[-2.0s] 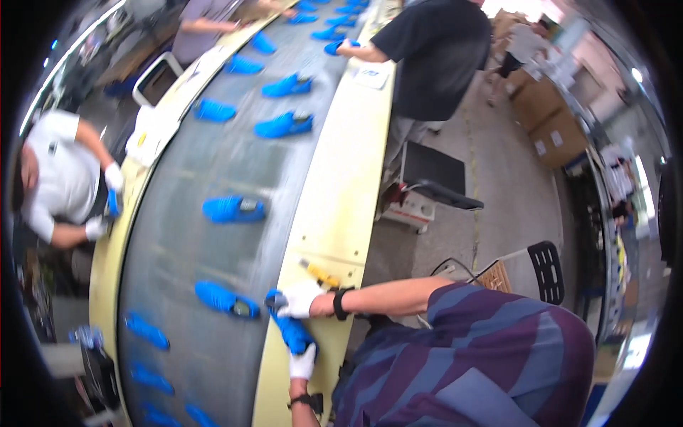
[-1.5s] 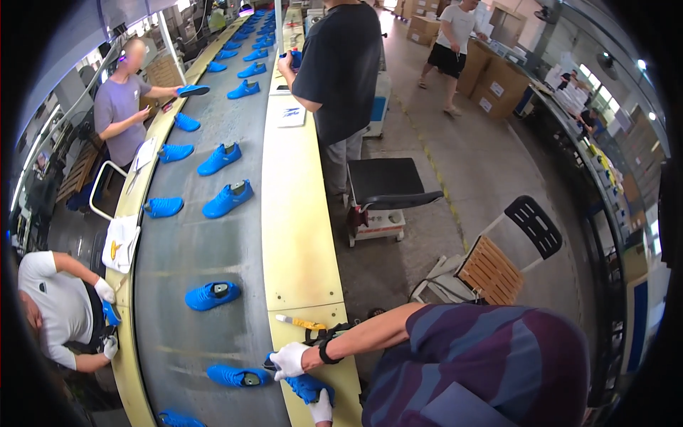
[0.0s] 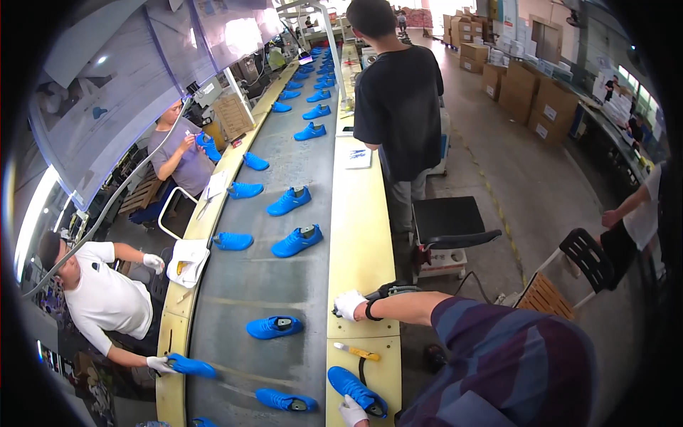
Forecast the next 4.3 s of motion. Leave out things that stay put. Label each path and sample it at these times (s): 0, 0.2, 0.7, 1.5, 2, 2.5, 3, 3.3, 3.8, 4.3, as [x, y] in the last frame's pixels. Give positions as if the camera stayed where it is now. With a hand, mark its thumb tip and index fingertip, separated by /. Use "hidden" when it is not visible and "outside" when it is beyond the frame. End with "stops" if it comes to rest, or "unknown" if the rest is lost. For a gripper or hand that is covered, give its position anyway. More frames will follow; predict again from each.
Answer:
blue sneaker: [356, 391] [357, 391] [353, 400] [354, 415] [355, 418] [357, 419] [350, 406] [352, 404] [361, 406] outside
black handheld iron with hoses: [365, 300] [362, 307] [362, 307] [362, 307] [362, 307] [362, 307] [353, 312] [354, 323] [347, 412] [360, 338]
left hand: [341, 420]/[342, 416] [340, 420]/[343, 416] [335, 418]/[342, 413] [336, 414]/[347, 407] [334, 409]/[347, 401] [339, 410]/[350, 401] [337, 417]/[346, 401] [338, 418]/[346, 402] [341, 407]/[347, 398] outside
right hand: [337, 314]/[341, 307] [338, 336]/[337, 331] [363, 403]/[371, 399] [354, 422]/[346, 410] [335, 415]/[338, 406] [342, 391]/[344, 388] [345, 318]/[337, 304] [344, 331]/[344, 321] [358, 422]/[353, 407] [352, 350]/[352, 335]

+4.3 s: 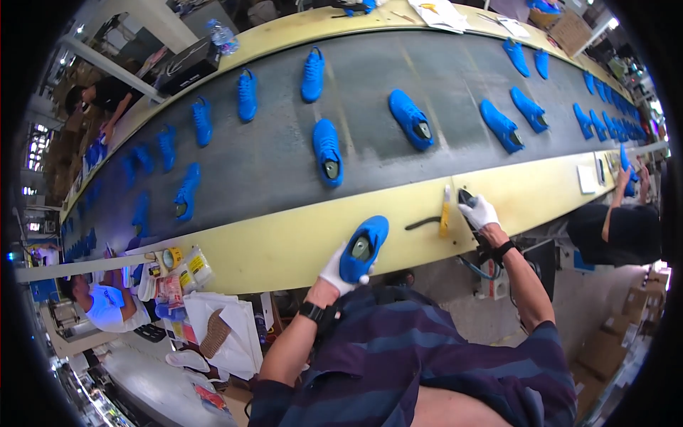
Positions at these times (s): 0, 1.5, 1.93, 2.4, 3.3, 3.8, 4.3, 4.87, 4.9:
blue sneaker: [364, 248] [251, 169] stops
blue sneaker: [328, 152] [300, 155] [330, 194] [374, 226] [369, 225] [369, 221] [379, 224] [386, 226] [386, 227]
black handheld iron with hoses: [473, 211] [461, 213] [461, 211] [459, 211] [413, 222] [390, 246] [472, 205] stops
left hand: [345, 239]/[366, 243] [314, 170]/[294, 163] [329, 209]/[317, 187] [359, 253]/[352, 220] [359, 242]/[356, 240] [358, 245]/[358, 236] [366, 247]/[361, 241] [373, 237]/[371, 229] [373, 234]/[372, 229]
right hand: [459, 205]/[470, 202] [453, 197]/[460, 204] [456, 197]/[465, 202] [453, 196]/[462, 200] [396, 218]/[408, 221] [372, 251]/[385, 247] [461, 192]/[469, 193] [405, 221]/[391, 219] [405, 222]/[389, 220]

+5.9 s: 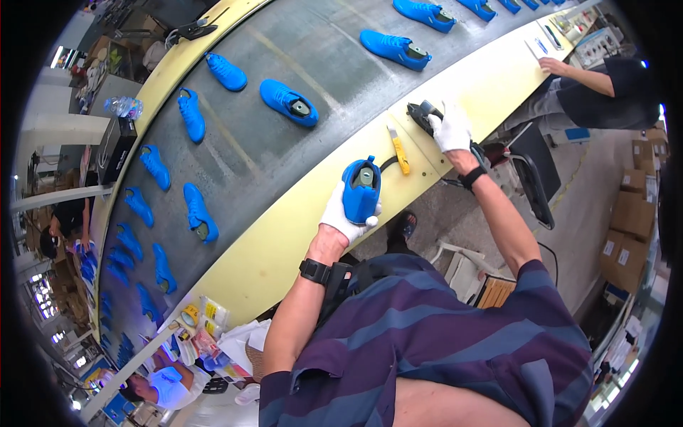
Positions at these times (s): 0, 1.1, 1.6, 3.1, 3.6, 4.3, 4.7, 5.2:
blue sneaker: [361, 190] [360, 173] [330, 177] [352, 186] [357, 178] [315, 206] [338, 204] [367, 204]
black handheld iron with hoses: [435, 125] [436, 141] [435, 135] [439, 131] [435, 136] [437, 138] [434, 132] [442, 183]
left hand: [340, 178]/[368, 182] [349, 166]/[372, 167] [320, 179]/[346, 177] [321, 219]/[320, 227] [376, 188]/[357, 152] [282, 192]/[275, 198] [319, 230]/[299, 211] [344, 227]/[338, 204]
right hand: [429, 119]/[435, 109] [414, 147]/[420, 138] [418, 123]/[427, 121] [416, 124]/[425, 122] [422, 124]/[435, 125] [423, 123]/[436, 126] [418, 117]/[428, 118] [428, 182]/[437, 179]

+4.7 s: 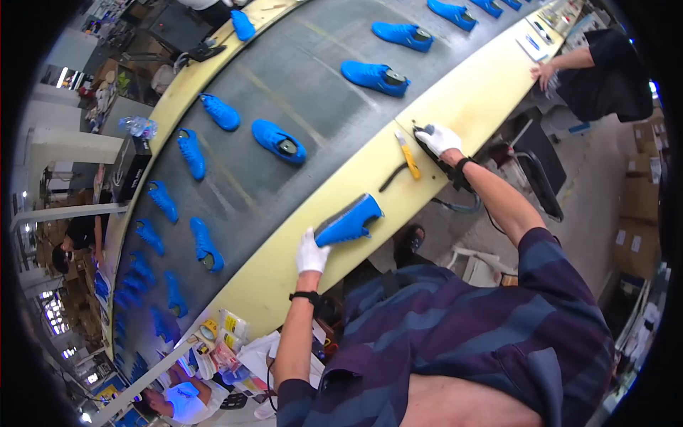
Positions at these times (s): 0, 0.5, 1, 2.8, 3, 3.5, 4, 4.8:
blue sneaker: [348, 222] [375, 220] [369, 223] [357, 227] [358, 227] [356, 226] [360, 225] [369, 228]
black handheld iron with hoses: [433, 146] [443, 195] [408, 213] [390, 217] [392, 215] [392, 214] [393, 216] [435, 137]
left hand: [331, 248]/[311, 230] [354, 243]/[347, 222] [353, 240]/[347, 234] [341, 248]/[333, 233] [342, 249]/[334, 233] [341, 248]/[333, 233] [342, 248]/[334, 232] [356, 258]/[351, 246]
right hand: [417, 134]/[426, 133] [429, 195]/[439, 192] [390, 207]/[401, 207] [373, 219]/[386, 215] [375, 221]/[384, 212] [374, 221]/[386, 216] [374, 222]/[387, 218] [420, 125]/[431, 117]

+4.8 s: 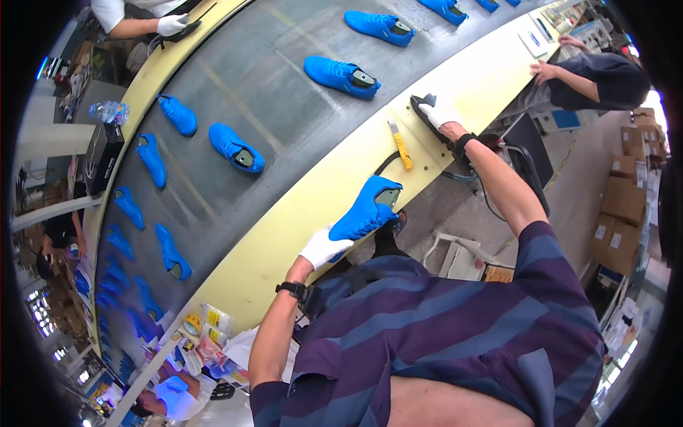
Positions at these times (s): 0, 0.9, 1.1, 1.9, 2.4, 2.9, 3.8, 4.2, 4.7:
blue sneaker: [365, 211] [368, 207] [358, 208] [344, 218] [345, 219] [346, 218] [255, 221] [210, 211] [191, 209]
left hand: [352, 244]/[344, 231] [334, 238]/[317, 206] [314, 217]/[291, 189] [264, 168]/[273, 167] [284, 185]/[299, 190] [291, 219]/[303, 230] [227, 232]/[250, 212] [225, 229]/[216, 237] [216, 202]/[193, 208]
right hand: [419, 105]/[430, 98] [425, 191]/[408, 174] [425, 213]/[409, 188] [416, 205]/[408, 227] [398, 208]/[389, 232] [392, 193]/[387, 230] [359, 229]/[367, 233] [367, 222]/[374, 225] [379, 218]/[385, 220]

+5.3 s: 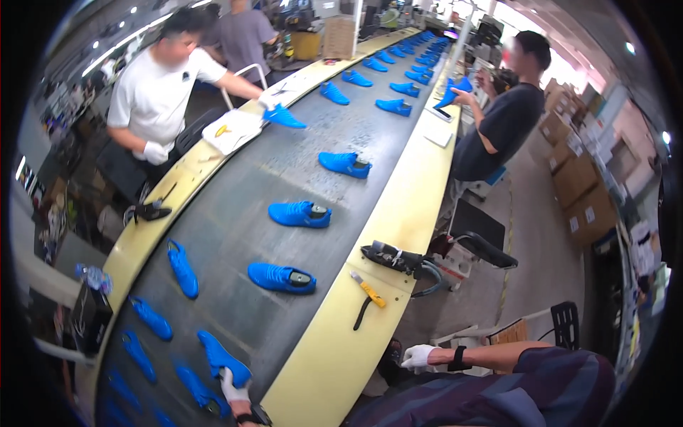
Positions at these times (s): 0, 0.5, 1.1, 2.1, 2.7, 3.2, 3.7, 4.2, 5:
blue sneaker: [224, 360] [340, 326] [341, 324] [340, 334] [342, 331] [342, 335] [348, 335] [347, 337] [337, 358]
black handheld iron with hoses: [393, 258] [393, 258] [393, 258] [393, 258] [393, 258] [393, 258] [378, 268] [350, 311] [400, 330]
left hand: [230, 365]/[229, 363] [341, 356]/[322, 346] [342, 352]/[332, 350] [350, 358]/[326, 358] [348, 357]/[323, 356] [352, 363]/[319, 352] [361, 363]/[330, 349] [359, 360]/[330, 347] [330, 370]/[339, 363]
right hand: [401, 364]/[407, 365] [340, 354]/[341, 345] [337, 354]/[333, 348] [363, 379]/[350, 373] [363, 369]/[348, 348] [385, 291]/[383, 289] [367, 270]/[374, 260] [339, 323]/[347, 312] [393, 339]/[396, 332]

